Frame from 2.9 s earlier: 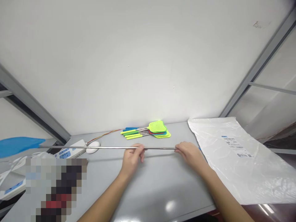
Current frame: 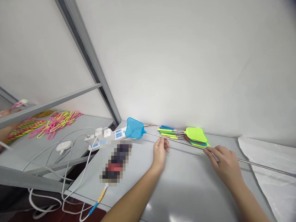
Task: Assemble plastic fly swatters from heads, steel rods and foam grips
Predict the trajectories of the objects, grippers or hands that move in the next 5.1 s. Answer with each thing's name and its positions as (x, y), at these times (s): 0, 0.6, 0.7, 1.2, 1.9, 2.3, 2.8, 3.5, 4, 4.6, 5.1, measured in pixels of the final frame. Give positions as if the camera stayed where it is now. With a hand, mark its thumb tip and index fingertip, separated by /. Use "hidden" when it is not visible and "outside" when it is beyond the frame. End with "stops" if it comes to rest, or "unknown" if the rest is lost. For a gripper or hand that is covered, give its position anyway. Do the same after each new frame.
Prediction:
blue telescopic fly swatter: (194, 146) (201, 146) (201, 147) (203, 149) (210, 158) (217, 168) (201, 156) (204, 157) (187, 152) (190, 152) (190, 155)
left hand: (163, 137)/(168, 142) (148, 132)/(150, 134) (145, 131)/(149, 134) (151, 131)/(151, 133) (168, 140)/(172, 143) (183, 147)/(187, 151) (159, 135)/(162, 137) (164, 137)/(162, 141) (150, 133)/(150, 140) (149, 137)/(155, 143) (158, 139)/(165, 149)
right hand: (206, 152)/(206, 149) (214, 151)/(212, 149) (213, 152)/(212, 150) (211, 153)/(211, 151) (200, 155)/(199, 154) (192, 156)/(189, 153) (197, 156)/(197, 156) (199, 157)/(198, 157) (197, 158)/(197, 158) (203, 159)/(205, 159) (197, 161)/(200, 161)

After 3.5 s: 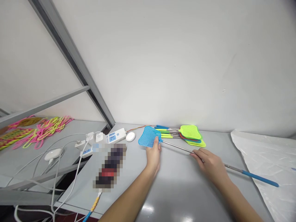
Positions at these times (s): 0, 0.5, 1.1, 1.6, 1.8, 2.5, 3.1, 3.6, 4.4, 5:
blue telescopic fly swatter: (198, 155) (181, 151) (184, 151) (184, 154) (181, 154) (169, 149) (168, 148) (164, 147) (191, 151) (185, 142)
left hand: (158, 137)/(157, 142) (144, 135)/(144, 141) (143, 138)/(150, 144) (153, 140)/(159, 150) (159, 141)/(166, 147) (153, 140)/(161, 147) (158, 138)/(163, 144) (163, 140)/(167, 146) (185, 160)/(186, 161) (156, 137)/(158, 135)
right hand: (194, 155)/(193, 155) (192, 156)/(191, 156) (198, 156)/(200, 156) (192, 159)/(195, 159) (184, 159)/(184, 157) (186, 160)/(186, 158) (182, 160)/(180, 157) (175, 163)/(177, 167) (208, 144)/(203, 141) (207, 149)/(202, 146)

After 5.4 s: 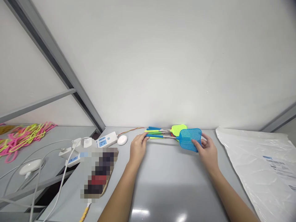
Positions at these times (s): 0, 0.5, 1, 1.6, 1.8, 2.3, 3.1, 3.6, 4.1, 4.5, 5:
blue telescopic fly swatter: (175, 138) (168, 126) (168, 129) (172, 128) (172, 128) (171, 134) (170, 144) stops
bunch of green, blue and red fly swatters: (169, 132) (169, 132) (167, 134) (169, 133) (170, 134) (169, 140) (172, 152) stops
left hand: (147, 138)/(149, 132) (147, 127)/(146, 123) (150, 131)/(147, 126) (174, 137)/(170, 129) (172, 136)/(170, 131) (172, 141)/(169, 136) (177, 158)/(172, 140) (172, 193)/(170, 174) (173, 191)/(166, 170) (175, 193)/(165, 170) (173, 191)/(166, 169)
right hand: (194, 141)/(199, 134) (179, 133)/(187, 121) (177, 137)/(184, 126) (176, 138)/(179, 129) (176, 137)/(178, 130) (177, 140)/(177, 133) (185, 182)/(181, 176) (177, 187)/(176, 168) (178, 191)/(179, 170) stops

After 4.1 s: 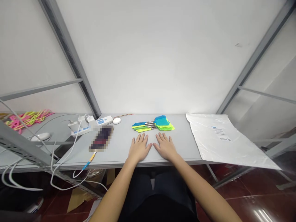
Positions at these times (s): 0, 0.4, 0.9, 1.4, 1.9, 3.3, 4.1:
left hand: (152, 143)/(148, 136) (153, 143)/(148, 135) (152, 143)/(148, 135) (152, 143)/(148, 133) (152, 143)/(147, 133) (146, 122)/(145, 120) (155, 130)/(154, 124)

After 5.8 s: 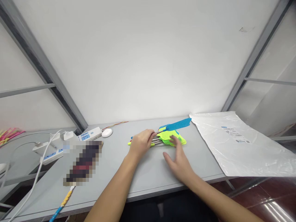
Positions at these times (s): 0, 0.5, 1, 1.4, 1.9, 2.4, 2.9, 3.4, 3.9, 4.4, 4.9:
blue telescopic fly swatter: (162, 130) (162, 133) (144, 122) (153, 132) (157, 132) (155, 136) (155, 139) (144, 143) (150, 153) stops
left hand: (154, 134)/(155, 135) (155, 137)/(153, 140) (145, 127)/(148, 128) (158, 133)/(158, 136) (149, 129)/(152, 127) (122, 124)/(129, 122) (127, 125)/(130, 126) (123, 128)/(125, 118) (129, 148)/(127, 134) (128, 146)/(128, 138) (122, 140)/(130, 137)
right hand: (166, 153)/(172, 137) (174, 147)/(191, 131) (165, 154)/(166, 139) (169, 148)/(167, 145) (181, 141)/(181, 140) (181, 143)/(180, 143) (179, 143)/(179, 146) (165, 157)/(161, 151) (170, 158)/(168, 155) (169, 160)/(166, 157) (170, 159)/(166, 157)

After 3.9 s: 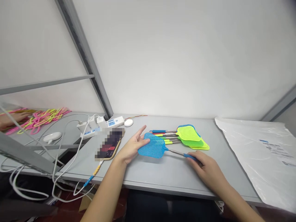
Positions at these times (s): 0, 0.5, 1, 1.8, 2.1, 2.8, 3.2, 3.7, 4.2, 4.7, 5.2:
blue telescopic fly swatter: (169, 150) (167, 149) (168, 149) (171, 151) (172, 148) (167, 147) (159, 143) (158, 139) (155, 140) (152, 137) (152, 139)
left hand: (149, 140)/(147, 126) (149, 138)/(148, 130) (144, 131)/(151, 129) (145, 133)/(153, 129) (145, 133)/(154, 129) (144, 133)/(146, 133) (127, 124)/(128, 122) (152, 132)/(155, 134) (148, 133)/(152, 134) (155, 137)/(159, 140) (157, 138)/(162, 140)
right hand: (189, 160)/(186, 156) (187, 161)/(184, 158) (189, 161)/(184, 158) (188, 161)/(183, 161) (189, 159)/(185, 161) (188, 158)/(190, 165) (190, 160)/(194, 167) (188, 159)/(192, 168) (189, 160)/(191, 166) (186, 162)/(186, 166) (189, 161)/(188, 165)

